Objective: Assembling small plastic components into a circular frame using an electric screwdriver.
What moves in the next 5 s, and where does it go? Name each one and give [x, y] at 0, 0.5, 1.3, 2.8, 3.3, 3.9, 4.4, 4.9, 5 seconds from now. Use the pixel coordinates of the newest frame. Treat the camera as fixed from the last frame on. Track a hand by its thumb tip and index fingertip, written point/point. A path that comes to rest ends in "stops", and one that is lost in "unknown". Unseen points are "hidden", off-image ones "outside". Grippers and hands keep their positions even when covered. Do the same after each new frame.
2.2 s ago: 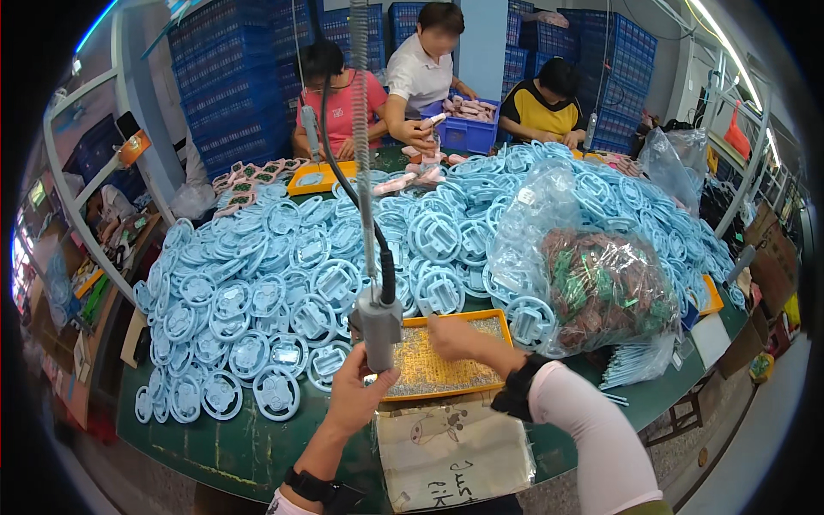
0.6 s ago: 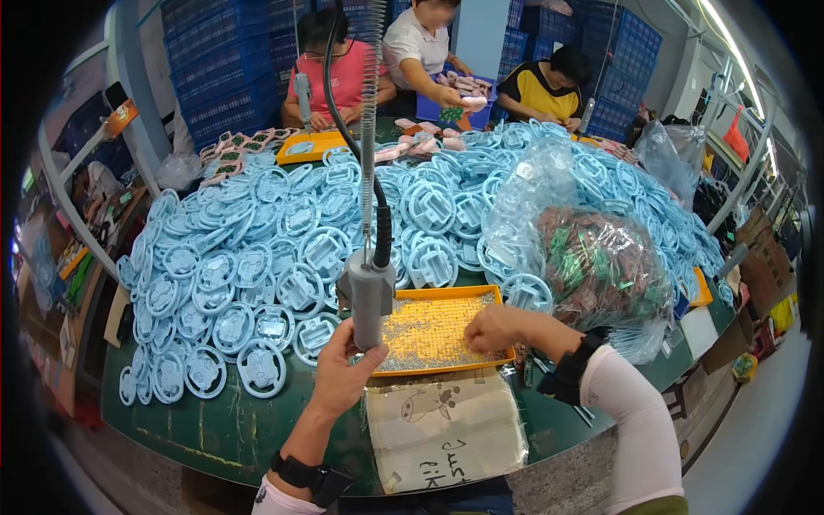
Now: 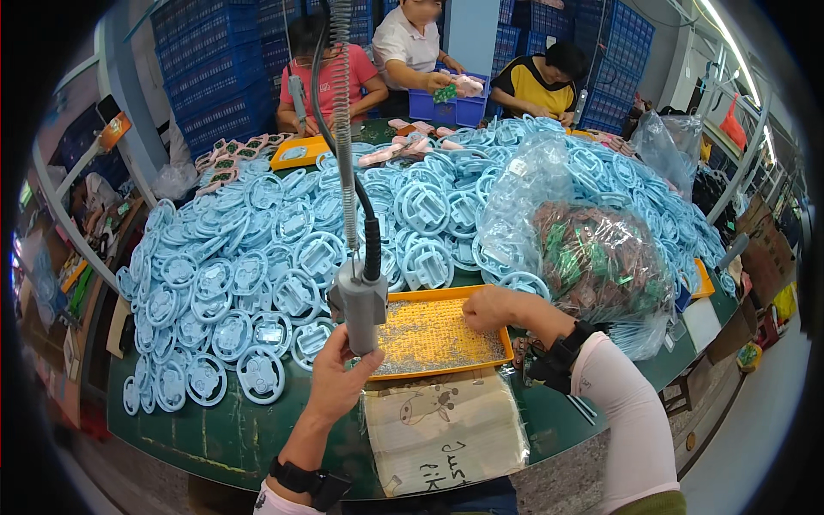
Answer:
grey electric screwdriver: [360, 309] [364, 303] [387, 289] [363, 306] [359, 308] [355, 309] [309, 299] [327, 304] [326, 303]
orange tray of screws: [431, 333] [432, 333] [437, 333] [428, 323] [423, 319] [413, 318] [402, 318] [407, 322] [406, 330]
left hand: [382, 353]/[372, 329] [388, 349]/[378, 323] [403, 338]/[393, 310] [385, 344]/[373, 315] [384, 344]/[374, 317] [379, 343]/[368, 317] [345, 334]/[333, 311] [355, 338]/[344, 315] [355, 339]/[345, 316]
right hand: [468, 327]/[469, 329] [458, 312]/[460, 311] [503, 331]/[515, 328] [495, 319]/[510, 316] [494, 317]/[507, 314] [480, 310]/[497, 306] [461, 308]/[481, 299] [474, 314]/[487, 299] [475, 323]/[486, 306]

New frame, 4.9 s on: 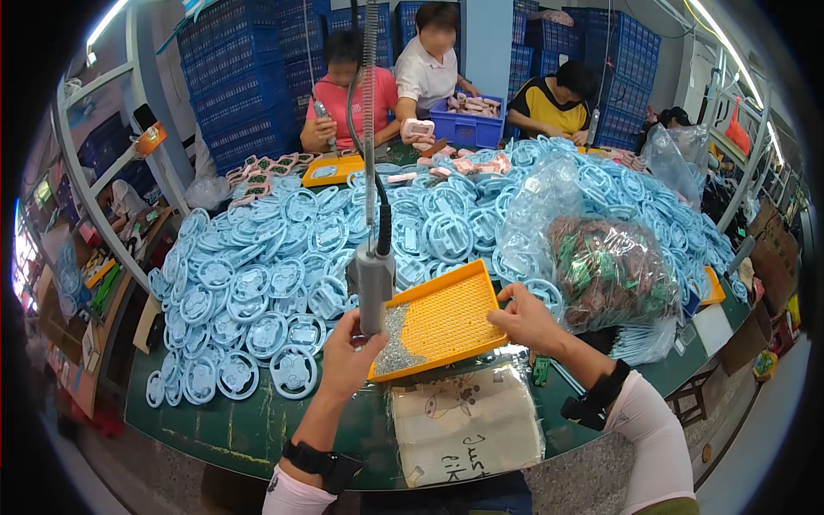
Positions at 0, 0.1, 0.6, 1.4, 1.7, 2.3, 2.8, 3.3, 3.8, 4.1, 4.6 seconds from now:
grey electric screwdriver: [372, 290] [372, 289] [406, 291] [427, 286] [490, 299] stops
light blue circular plastic frame: [538, 300] [538, 300] [538, 300] [538, 300] [538, 300] [538, 300] [538, 300] [532, 317] [482, 402] [472, 403] [461, 396]
left hand: [385, 336]/[375, 315] [385, 337]/[376, 316] [412, 336]/[404, 314] [428, 336]/[418, 308] [423, 345]/[410, 315] [363, 387]/[350, 369] [436, 416]/[434, 405] [522, 322]/[521, 292] [449, 402]/[445, 401] [456, 420]/[451, 406] [540, 296]/[534, 299]
right hand: [491, 316]/[503, 304] [493, 325]/[502, 311] [494, 337]/[496, 333] [489, 331]/[494, 330] [501, 352]/[508, 330] [500, 392]/[507, 366] [555, 370]/[561, 358] [568, 351]/[579, 343] [570, 316]/[575, 309] [558, 293]/[557, 281] [561, 296]/[561, 289]

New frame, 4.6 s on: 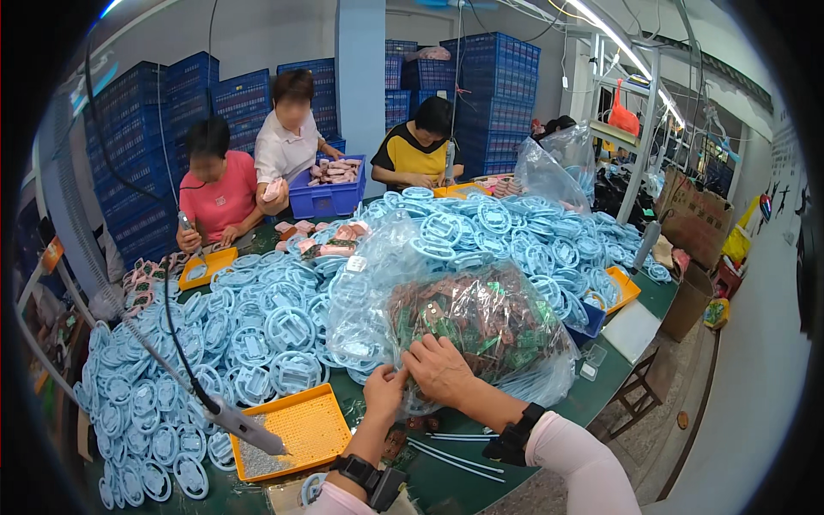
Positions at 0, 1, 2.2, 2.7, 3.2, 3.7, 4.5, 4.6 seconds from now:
left hand: [405, 369]/[402, 372] [423, 366]/[425, 370] [414, 369]/[407, 372] [405, 380]/[400, 376] [410, 377]/[405, 375] [400, 354]/[395, 354] [393, 338]/[394, 336] [392, 339]/[393, 337]
right hand: [418, 370]/[416, 363] [427, 317]/[430, 315] [414, 359]/[410, 348] [408, 370]/[409, 353] [409, 356]/[410, 350] [420, 338]/[417, 325] [439, 344]/[430, 334] [440, 344]/[431, 334]

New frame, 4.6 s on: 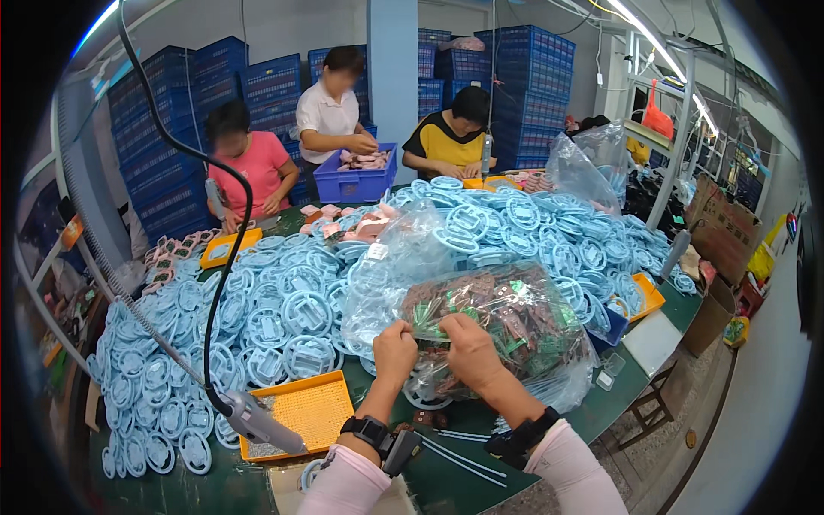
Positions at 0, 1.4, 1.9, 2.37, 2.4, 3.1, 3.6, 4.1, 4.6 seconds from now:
left hand: [406, 333]/[407, 331] [386, 372]/[391, 369] [414, 383]/[413, 365] [404, 388]/[400, 384] [403, 389]/[399, 386] [402, 366]/[404, 368] [411, 379]/[419, 379] [408, 387]/[405, 387] [406, 405]/[404, 400]
right hand: [454, 342]/[445, 331] [424, 369]/[414, 353] [407, 356]/[414, 349] [407, 353]/[414, 351] [407, 351]/[414, 350] [413, 359]/[422, 353] [414, 357]/[422, 352] [412, 361]/[418, 353] [416, 355]/[423, 348]

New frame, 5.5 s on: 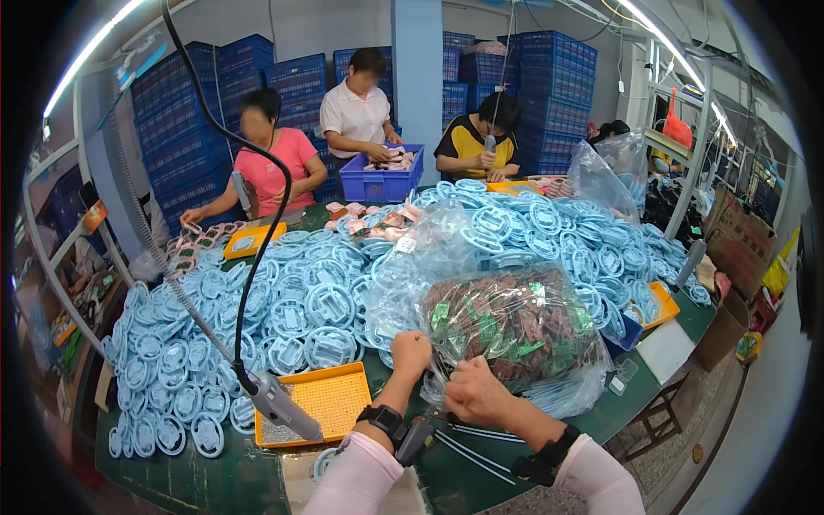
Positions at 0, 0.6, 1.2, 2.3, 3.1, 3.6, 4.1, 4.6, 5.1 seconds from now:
light blue circular plastic frame: [327, 467] [327, 467] [327, 467] [327, 467] [327, 467] [327, 467] [327, 467] [340, 478] [342, 475]
left hand: [421, 338]/[424, 341] [424, 338]/[426, 339] [435, 328]/[426, 318] [414, 384]/[403, 369] [367, 418]/[374, 403] [322, 481]/[327, 472] [318, 489]/[317, 478] [348, 493]/[326, 461] [350, 485]/[331, 456]
right hand: [449, 399]/[461, 400] [439, 326]/[440, 318] [450, 306]/[452, 303] [471, 388]/[468, 341] [457, 422]/[446, 397] [427, 388]/[426, 381] [508, 505]/[512, 501] [458, 441]/[465, 437] [459, 400]/[461, 391]

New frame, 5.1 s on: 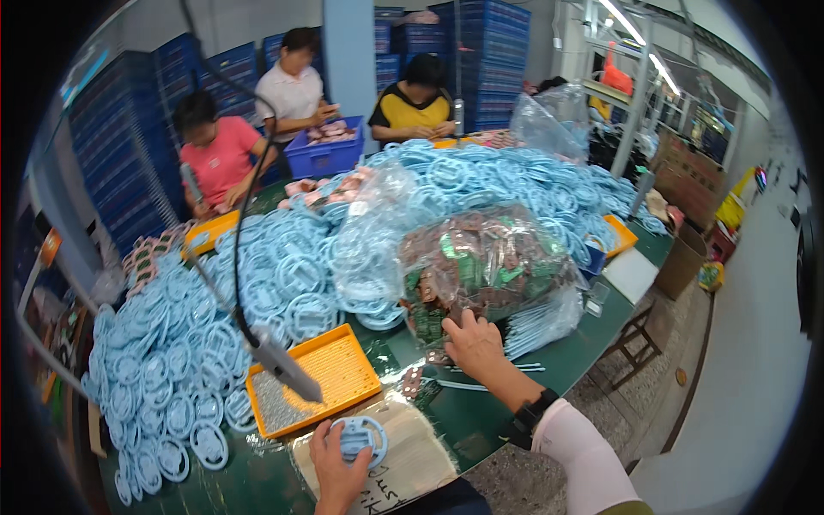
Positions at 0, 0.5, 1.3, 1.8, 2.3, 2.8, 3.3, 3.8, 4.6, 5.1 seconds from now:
clear bag of brown and green circuit boards: [484, 270] [487, 265] [487, 252] [487, 245] [487, 247] [488, 250] [488, 249] [484, 250] [486, 248] [493, 247]
clear bag of light blue rods: [542, 323] [542, 323] [535, 321] [530, 331] [510, 350] [514, 345] [520, 337] stops
left hand: [366, 455]/[340, 428] [472, 379]/[482, 351] unknown
right hand: [450, 342]/[450, 332] [498, 329]/[501, 315] [549, 374]/[550, 375] [555, 317]/[574, 288] [528, 325]/[540, 300] [529, 301]/[552, 278] [483, 306]/[480, 300] [473, 325]/[463, 312] [475, 265]/[477, 262] [456, 260]/[458, 250]

